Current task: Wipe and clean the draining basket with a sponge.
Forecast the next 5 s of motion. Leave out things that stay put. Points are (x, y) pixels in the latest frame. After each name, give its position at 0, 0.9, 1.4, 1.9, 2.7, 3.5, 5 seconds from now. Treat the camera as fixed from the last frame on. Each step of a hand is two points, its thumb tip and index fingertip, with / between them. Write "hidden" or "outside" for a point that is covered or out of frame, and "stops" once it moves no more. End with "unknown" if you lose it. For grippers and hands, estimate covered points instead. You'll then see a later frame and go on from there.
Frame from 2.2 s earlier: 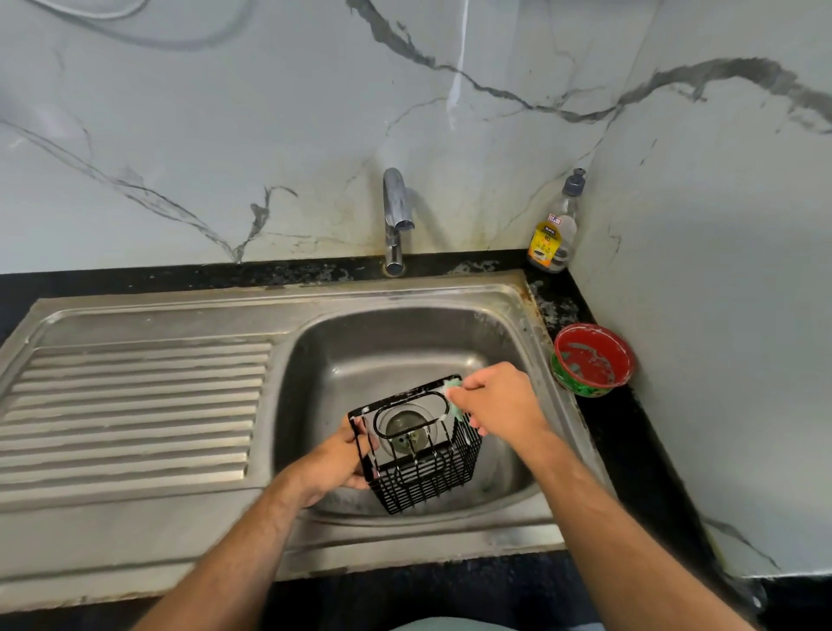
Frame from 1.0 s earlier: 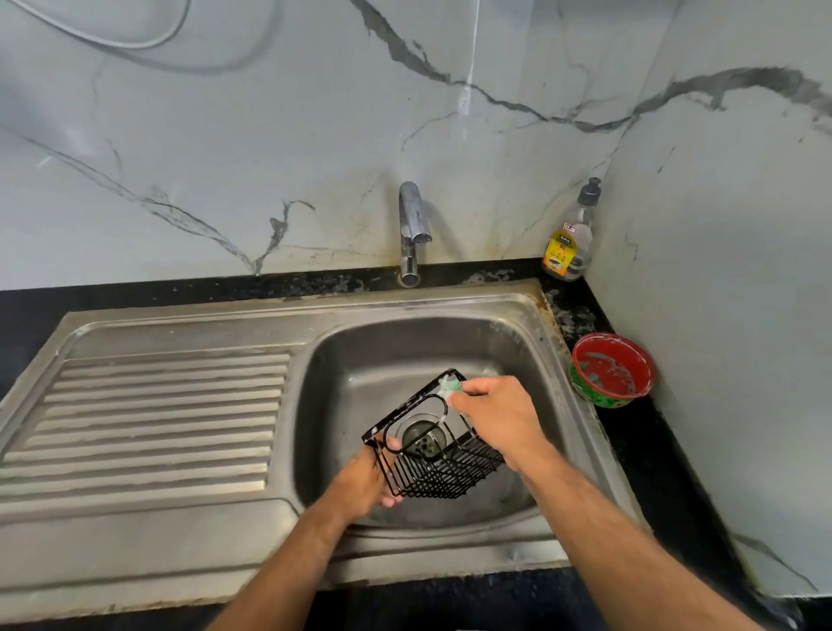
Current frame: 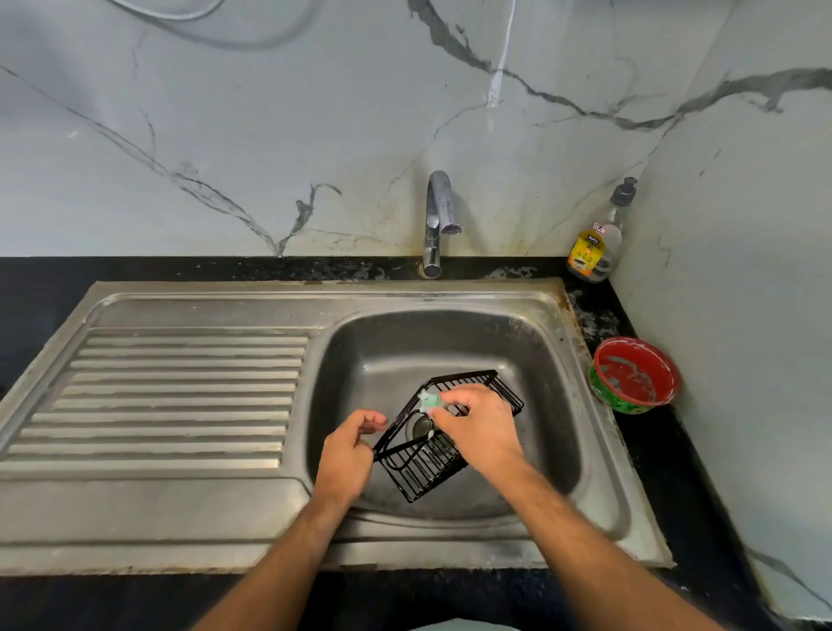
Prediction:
black wire draining basket: (445, 433) (405, 433) (409, 428) (412, 425) (411, 424) (413, 425) (432, 417)
small green sponge: (430, 401) (408, 404) (395, 438) (392, 443) (378, 429) (406, 447) (400, 427)
left hand: (357, 449)/(388, 427) (358, 426)/(354, 434) (360, 426)/(354, 432) (362, 427)/(357, 429) (359, 424)/(352, 428) (357, 423)/(351, 429) (349, 414)/(357, 419)
right hand: (430, 410)/(431, 405) (411, 407)/(407, 395) (400, 433)/(393, 429) (403, 424)/(391, 431) (372, 417)/(381, 427) (406, 453)/(404, 446) (395, 422)/(406, 442)

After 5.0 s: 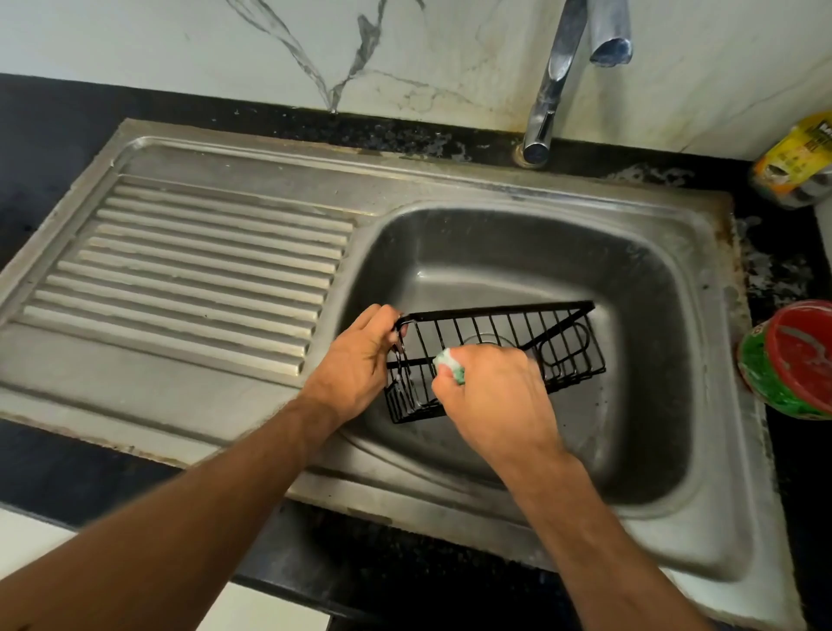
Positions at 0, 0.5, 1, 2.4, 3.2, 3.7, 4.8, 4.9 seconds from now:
black wire draining basket: (494, 356) (500, 341) (506, 341) (497, 341) stops
small green sponge: (450, 366) (444, 372) (433, 349) (440, 398) (465, 338) (454, 358) (483, 343) (483, 332)
left hand: (388, 332)/(396, 339) (403, 364)/(410, 356) (412, 357)/(405, 349) (411, 343)/(405, 336) stops
right hand: (444, 358)/(453, 387) (441, 368)/(445, 372) (430, 346)/(439, 338) (447, 400)/(448, 398) (458, 340)/(460, 324) (457, 345)/(459, 366) (481, 342)/(484, 336) (474, 333)/(476, 334)

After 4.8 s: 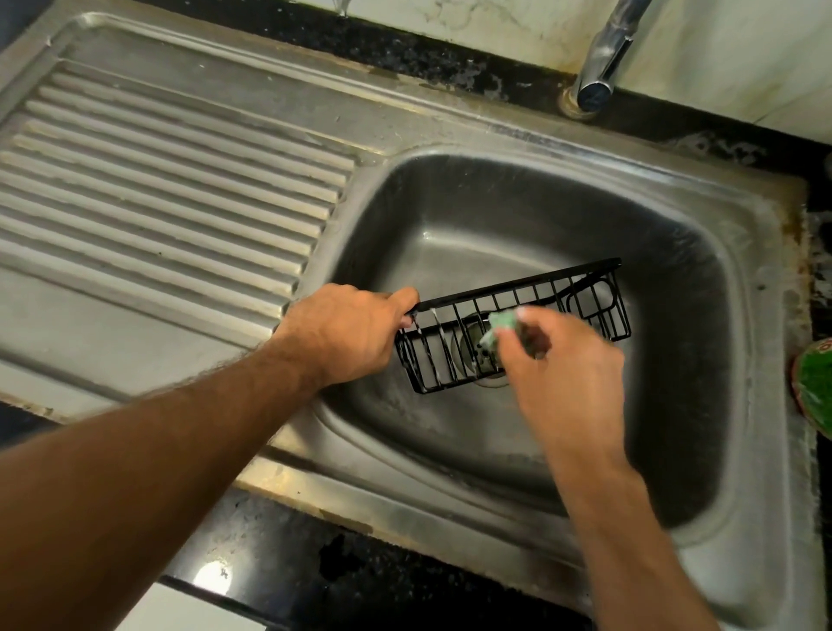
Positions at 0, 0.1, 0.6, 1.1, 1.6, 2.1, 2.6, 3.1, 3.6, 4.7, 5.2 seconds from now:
small green sponge: (502, 325) (502, 312) (476, 301) (476, 333) (520, 321) (501, 316) (500, 304) (498, 314) (517, 301) (536, 275) (532, 279)
left hand: (412, 313)/(401, 304) (413, 312)/(402, 305) (411, 313)/(402, 307) (413, 314)/(405, 303) (411, 311)/(402, 303) (413, 311)/(404, 304) (413, 310)/(403, 303) (412, 310)/(403, 302) (411, 312)/(403, 306) (410, 313)/(416, 294) (406, 316)/(410, 299)
right hand: (500, 325)/(503, 318) (491, 312)/(492, 313) (478, 290)/(480, 319) (479, 330)/(476, 319) (516, 319)/(521, 304) (506, 316)/(501, 301) (511, 308)/(502, 301) (503, 318)/(502, 313) (516, 307)/(520, 300) (540, 283)/(543, 273) (541, 288)/(535, 269)

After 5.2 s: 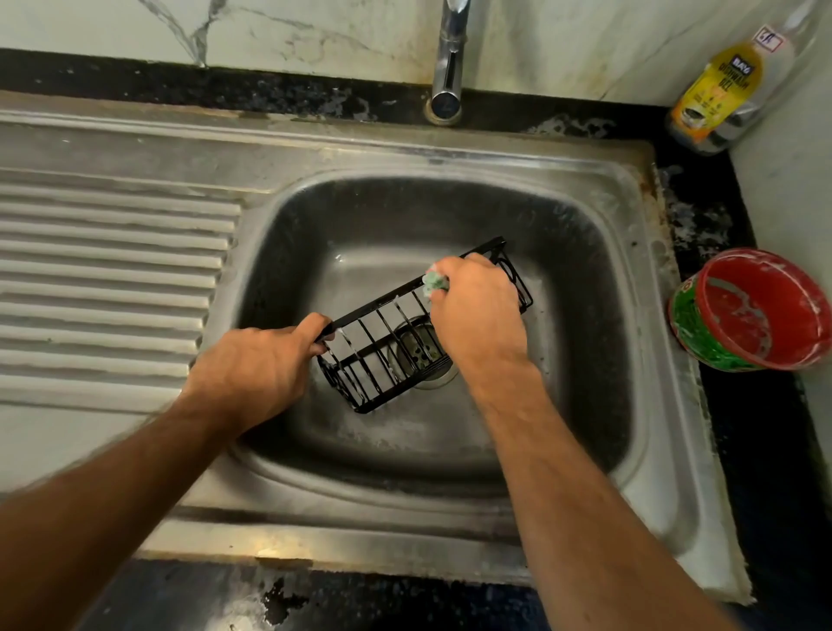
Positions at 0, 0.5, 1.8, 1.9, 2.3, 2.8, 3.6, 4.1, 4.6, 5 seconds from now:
black wire draining basket: (424, 327) (422, 323) (419, 332) (419, 332) (418, 334) (419, 335) (422, 344) (416, 355) stops
small green sponge: (434, 281) (457, 340) (458, 299) (458, 308) (477, 275) (475, 286) (476, 302) (477, 303) (488, 354) (504, 347)
left hand: (323, 342)/(326, 324) (316, 339)/(319, 328) (318, 339)/(314, 333) (320, 339)/(316, 333) (322, 337)/(320, 331) (324, 336)/(319, 330) (321, 336)/(319, 327) (333, 344)/(317, 348) (332, 333)/(317, 337) (331, 333)/(319, 338)
right hand: (443, 288)/(436, 270) (454, 339)/(451, 318) (472, 297)/(454, 284) (463, 310)/(453, 302) (497, 265)/(497, 244) (484, 291)/(480, 290) (485, 308)/(477, 299) (482, 312)/(488, 275) (490, 348)/(484, 337) (509, 348)/(502, 337)

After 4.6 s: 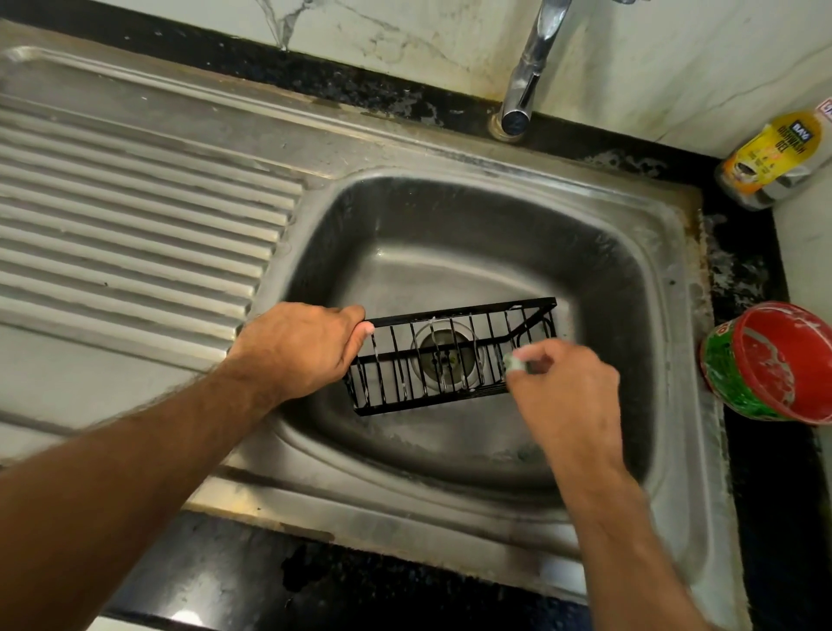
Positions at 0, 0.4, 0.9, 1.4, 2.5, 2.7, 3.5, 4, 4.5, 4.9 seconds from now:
black wire draining basket: (451, 355) (451, 355) (451, 354) (451, 355) (457, 353) (452, 353) (458, 348) (454, 355) (439, 363) (434, 369)
small green sponge: (519, 364) (534, 361) (533, 350) (553, 382) (375, 325) (475, 306) (518, 290) (553, 287) (575, 309) (572, 303)
left hand: (373, 321)/(353, 324) (373, 322)/(355, 325) (372, 321)/(351, 324) (372, 320)/(352, 326) (340, 349)/(352, 337) (343, 352)/(350, 346) (361, 340)/(362, 333) (363, 340)/(361, 336) (345, 318)/(357, 316) (336, 285)/(355, 279)
right hand: (522, 359)/(517, 348) (538, 362)/(532, 351) (545, 340)/(540, 329) (556, 377)/(551, 372) (389, 333)/(383, 319) (478, 313)/(481, 299) (512, 305)/(505, 290) (562, 295)/(560, 282) (570, 316)/(577, 315) (572, 309)/(570, 306)

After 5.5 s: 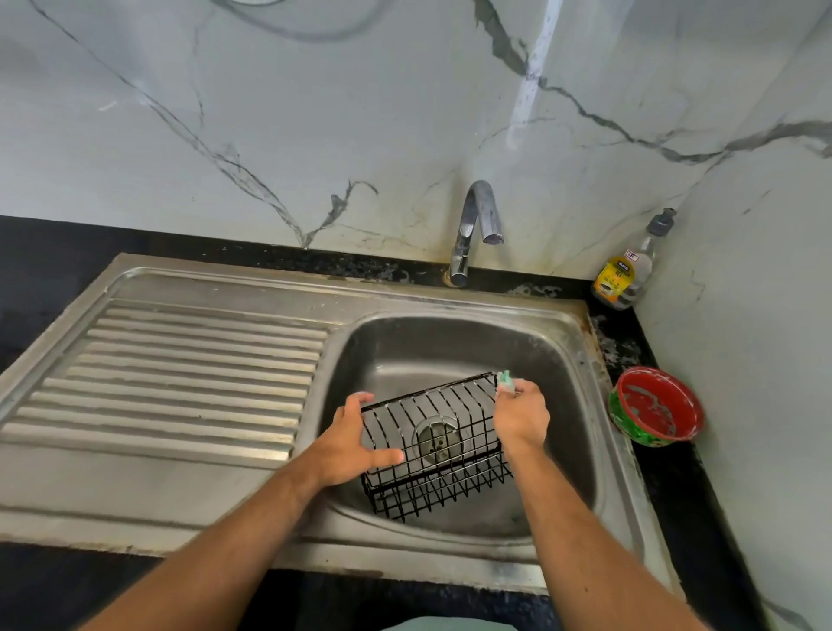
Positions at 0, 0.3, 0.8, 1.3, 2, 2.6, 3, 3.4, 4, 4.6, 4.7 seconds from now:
black wire draining basket: (437, 445) (433, 408) (438, 405) (423, 420) (433, 442) (430, 448) (433, 441) (443, 445) (441, 444) stops
small green sponge: (504, 381) (467, 338) (415, 398) (383, 363) (422, 377) (436, 386) (413, 392) (406, 388) (426, 396) (413, 388) (398, 391)
left hand: (407, 462)/(377, 403) (414, 470)/(383, 403) (394, 384)/(406, 390) (379, 405)/(388, 413) (395, 415)/(386, 422) (403, 424)/(392, 422) (406, 412)/(401, 412) (414, 413)/(408, 417) (416, 408)/(407, 415) (414, 401)/(408, 412) (419, 405)/(426, 405)
right hand: (509, 383)/(509, 383) (472, 346)/(470, 335) (423, 406)/(413, 396) (389, 370)/(383, 359) (413, 386)/(413, 370) (440, 387)/(437, 377) (441, 407)/(424, 393) (436, 403)/(414, 385) (442, 397)/(427, 391) (412, 394)/(401, 376) (399, 391)/(389, 374)

